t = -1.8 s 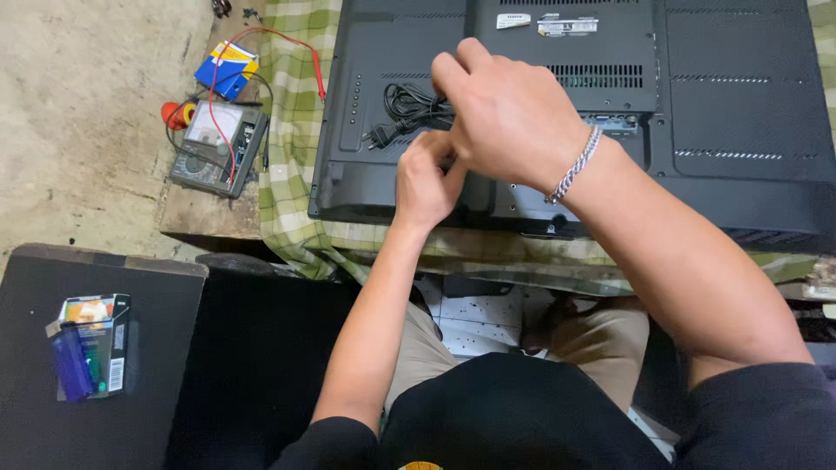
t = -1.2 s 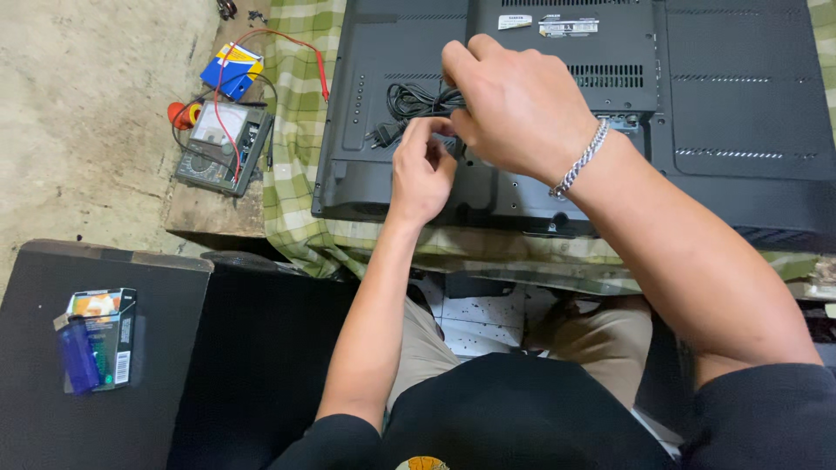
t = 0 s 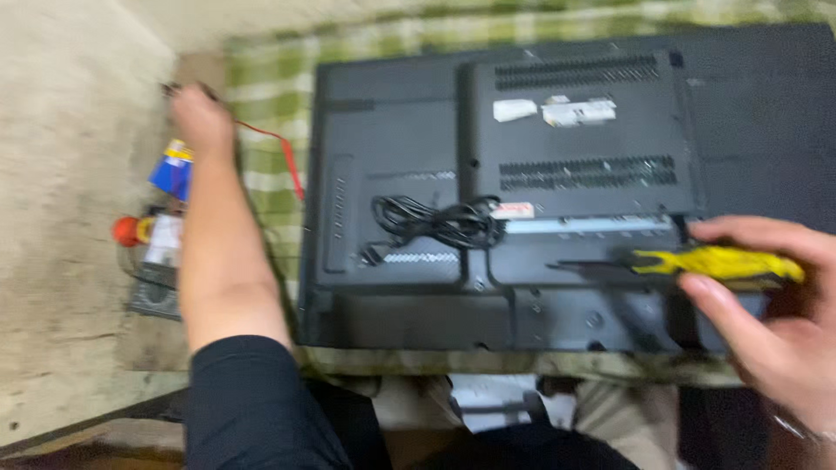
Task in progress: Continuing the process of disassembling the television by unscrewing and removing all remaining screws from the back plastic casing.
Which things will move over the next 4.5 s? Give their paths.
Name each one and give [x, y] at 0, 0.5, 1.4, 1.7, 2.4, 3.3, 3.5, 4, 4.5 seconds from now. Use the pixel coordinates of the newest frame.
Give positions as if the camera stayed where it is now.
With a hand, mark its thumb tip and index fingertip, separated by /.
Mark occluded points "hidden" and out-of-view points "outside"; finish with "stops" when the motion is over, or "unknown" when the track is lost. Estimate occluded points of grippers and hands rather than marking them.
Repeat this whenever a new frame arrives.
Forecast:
yellow and black screwdriver: [699, 264] [597, 345] [483, 376] [480, 370] hidden hidden hidden hidden hidden
right hand: [688, 284]/[734, 242] [579, 343]/[594, 308] [476, 387]/[475, 366] [460, 380]/[509, 366] [469, 380]/[490, 376] [473, 388]/[474, 381] [451, 382]/[479, 377] [472, 383]/[497, 382] [485, 369]/[470, 346]

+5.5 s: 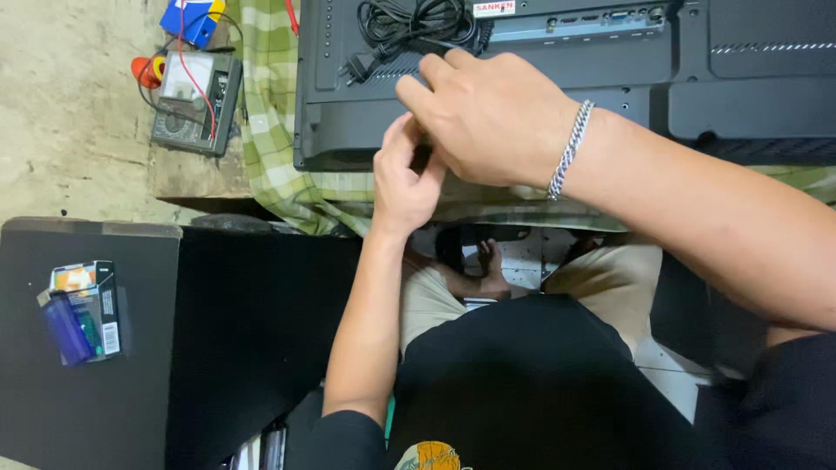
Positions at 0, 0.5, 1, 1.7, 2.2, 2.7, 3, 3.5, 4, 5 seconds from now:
yellow and black screwdriver: hidden hidden hidden hidden [432, 153] [499, 90] [536, 50] [525, 39] [564, 21] [547, 29]
left hand: [444, 150]/[437, 129] [435, 146]/[435, 137] [447, 191]/[445, 182] [445, 184]/[458, 179] [438, 181]/[443, 178] [355, 168]/[353, 160] outside outside outside [501, 92]/[520, 74]
right hand: [428, 131]/[429, 103] [407, 143]/[435, 102] [425, 123]/[431, 108] [452, 128]/[439, 110] [447, 150]/[430, 131] [518, 88]/[516, 63] [558, 56]/[572, 28] [543, 55]/[562, 32] [574, 32]/outside [539, 39]/outside

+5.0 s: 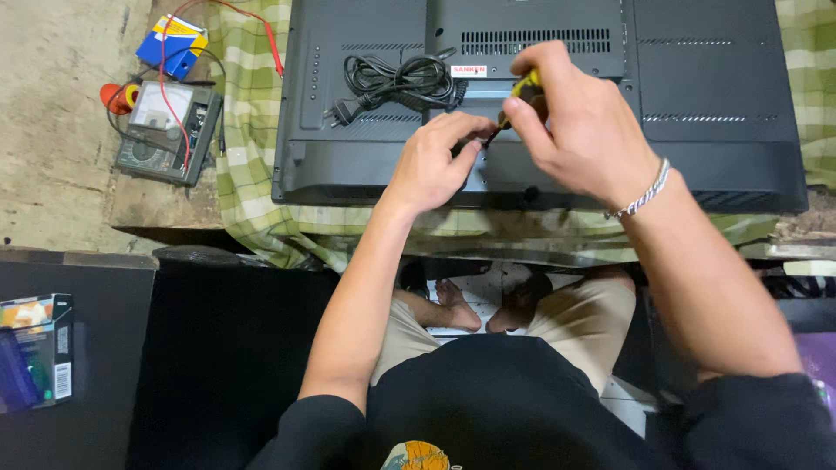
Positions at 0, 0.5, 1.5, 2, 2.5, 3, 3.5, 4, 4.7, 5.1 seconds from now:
yellow and black screwdriver: [520, 97] [506, 92] hidden hidden hidden [489, 71] [484, 80] [481, 87] [521, 77] [677, 156]
left hand: [477, 143]/[493, 129] [490, 137]/[484, 144] [501, 117]/[496, 126] [506, 135]/[497, 139] [507, 125]/[496, 118] [504, 125]/[486, 115] [503, 131]/[487, 128] [493, 130]/[466, 133] [485, 135]/[475, 139] outside
right hand: [514, 104]/[522, 69] [472, 99]/[534, 84] [462, 69]/[511, 65] [479, 99]/[497, 84] [477, 69]/[495, 59] [470, 86]/[512, 86] [476, 75]/[512, 66] [459, 102]/[498, 75] [537, 80]/[532, 44] [662, 194]/[652, 254]

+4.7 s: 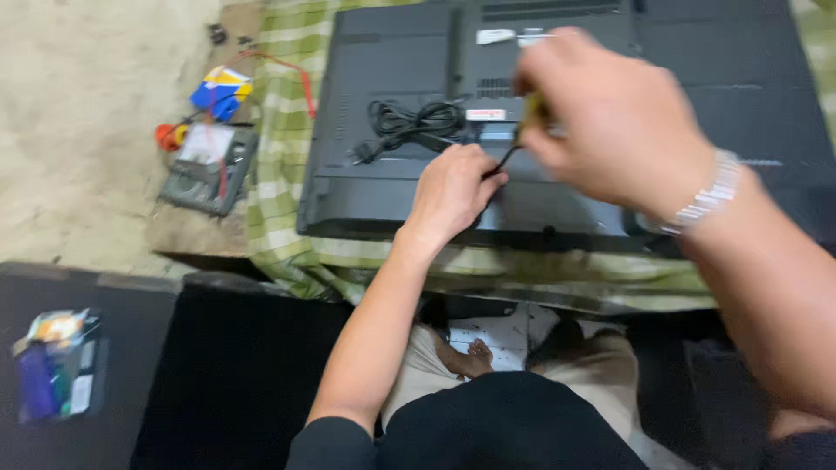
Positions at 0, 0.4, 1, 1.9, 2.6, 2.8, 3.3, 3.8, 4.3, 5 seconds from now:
yellow and black screwdriver: [529, 120] [709, 200] [691, 181] [647, 135] [488, 369] [480, 387] [481, 406] [494, 370] [519, 345] [567, 159]
black flat-screen television: [555, 102] [555, 102] [555, 102] [542, 67] stops
left hand: [500, 175]/[490, 179] [242, 3]/[244, 27] [254, 40]/[230, 43] [422, 138]/[417, 146] [412, 141]/[408, 150] [411, 141]/[408, 149] [413, 133]/[416, 139] [415, 110]/[417, 112] [420, 144]/[415, 141] [547, 195]/[548, 172]
right hand: [544, 122]/[539, 90] [695, 238]/[688, 303] [686, 235]/[709, 234] [639, 164]/[665, 135] [479, 385]/[489, 388] [481, 393]/[486, 401] [483, 414]/[472, 401] [496, 386]/[506, 384] [541, 363]/[526, 343] [562, 172]/[569, 138]

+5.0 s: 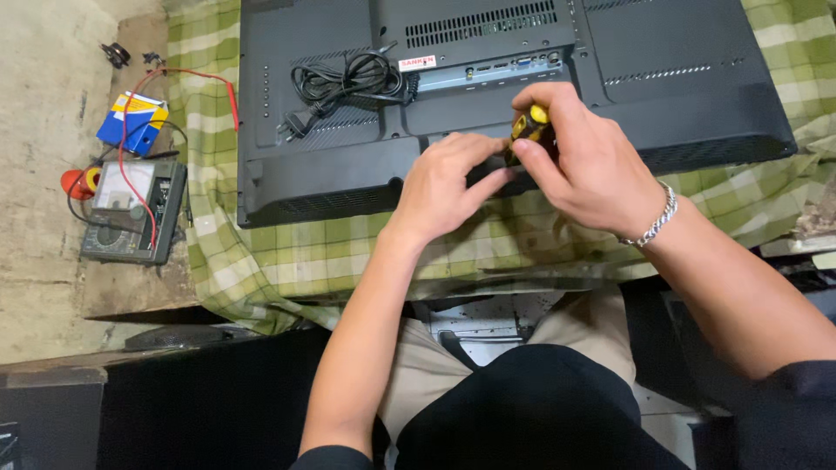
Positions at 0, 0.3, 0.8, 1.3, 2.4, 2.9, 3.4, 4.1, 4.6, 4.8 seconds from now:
yellow and black screwdriver: [526, 131] [518, 130] [533, 141] [510, 124] [519, 114] hidden hidden [499, 141] [489, 132] hidden
left hand: [510, 173]/[508, 146] [506, 167]/[505, 150] [509, 167]/[516, 144] [501, 162]/[494, 164] [510, 158]/[511, 162] [518, 161]/[520, 158] [509, 167]/[514, 153] [505, 167]/[494, 144] [489, 144]/[485, 144] [515, 175]/[502, 162]
right hand: [524, 146]/[524, 107] [509, 147]/[522, 111] [528, 158]/[529, 134] [484, 137]/[512, 125] [497, 126]/[541, 111] [501, 129]/[550, 112] [503, 148]/[504, 125] [488, 161]/[491, 120] [455, 148]/[511, 118] [510, 138]/[511, 112]

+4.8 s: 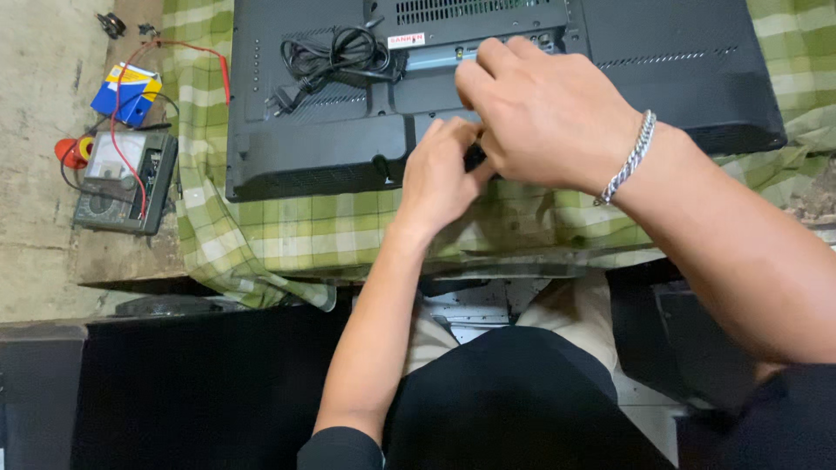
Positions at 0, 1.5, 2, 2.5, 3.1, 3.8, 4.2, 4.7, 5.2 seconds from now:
yellow and black screwdriver: hidden hidden [599, 83] [573, 75] [621, 37] [601, 34] [584, 59] [568, 23] hidden
left hand: [496, 159]/[484, 146] [462, 131]/[450, 132] [128, 43]/[131, 56] [132, 55]/[131, 61] [464, 35]/[495, 4] [513, 119]/[546, 89] [551, 100]/[553, 57] [561, 60]/[541, 72] [546, 90]/[537, 105]

